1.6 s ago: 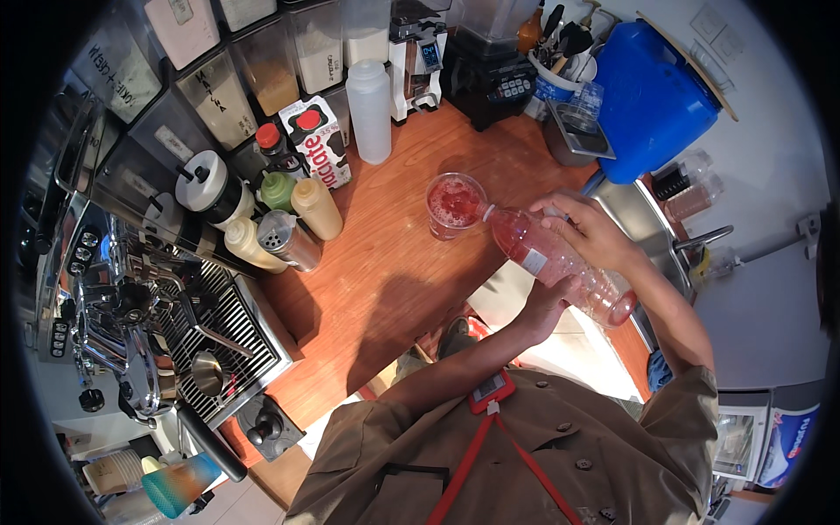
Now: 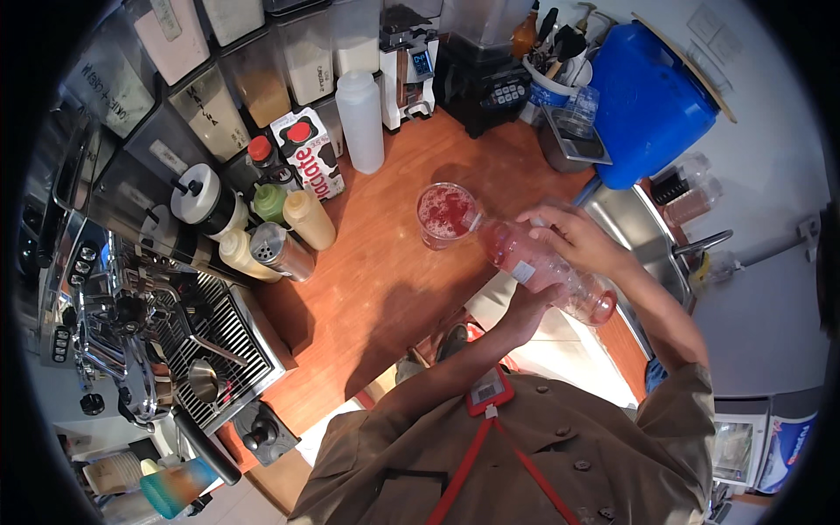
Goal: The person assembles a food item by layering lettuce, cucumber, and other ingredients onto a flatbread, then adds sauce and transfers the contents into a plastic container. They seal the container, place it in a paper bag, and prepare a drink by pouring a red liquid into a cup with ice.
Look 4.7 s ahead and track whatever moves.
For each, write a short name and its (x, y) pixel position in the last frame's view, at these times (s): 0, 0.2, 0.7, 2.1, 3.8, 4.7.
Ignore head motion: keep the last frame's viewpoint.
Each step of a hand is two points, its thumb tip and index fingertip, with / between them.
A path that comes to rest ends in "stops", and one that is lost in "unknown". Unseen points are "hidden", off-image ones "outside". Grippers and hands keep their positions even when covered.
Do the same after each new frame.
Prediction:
clear plastic bottle of red drink: (546, 272) (531, 277) (539, 276) (684, 207) hidden hidden
white bottle cap: hidden (528, 217) (575, 225) (714, 192) hidden hidden
left hand: (560, 286)/(558, 255) (544, 295)/(533, 269) (546, 316)/(545, 280) (662, 239)/(660, 185) (369, 496)/(365, 495) (435, 522)/(435, 519)
right hand: (533, 234)/(523, 218) (524, 233)/(517, 209) (581, 245)/(564, 228) (709, 199)/(705, 188) (324, 468)/(329, 469) (252, 417)/(245, 396)

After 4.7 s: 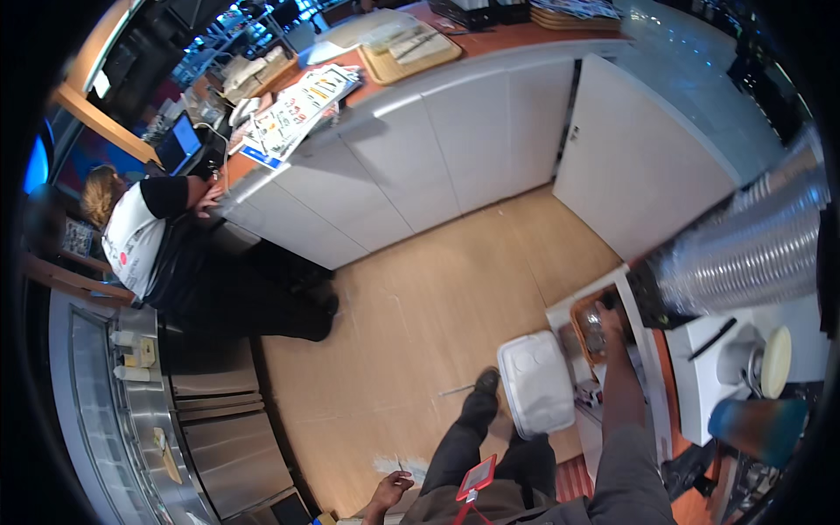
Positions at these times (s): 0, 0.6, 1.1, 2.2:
left hand: (412, 484)/(411, 479) (394, 453)/(396, 445) (497, 391)/(502, 389) (619, 495)/(619, 495)
right hand: (597, 306)/(618, 303) (603, 304)/(615, 311) (560, 378)/(580, 375) unknown

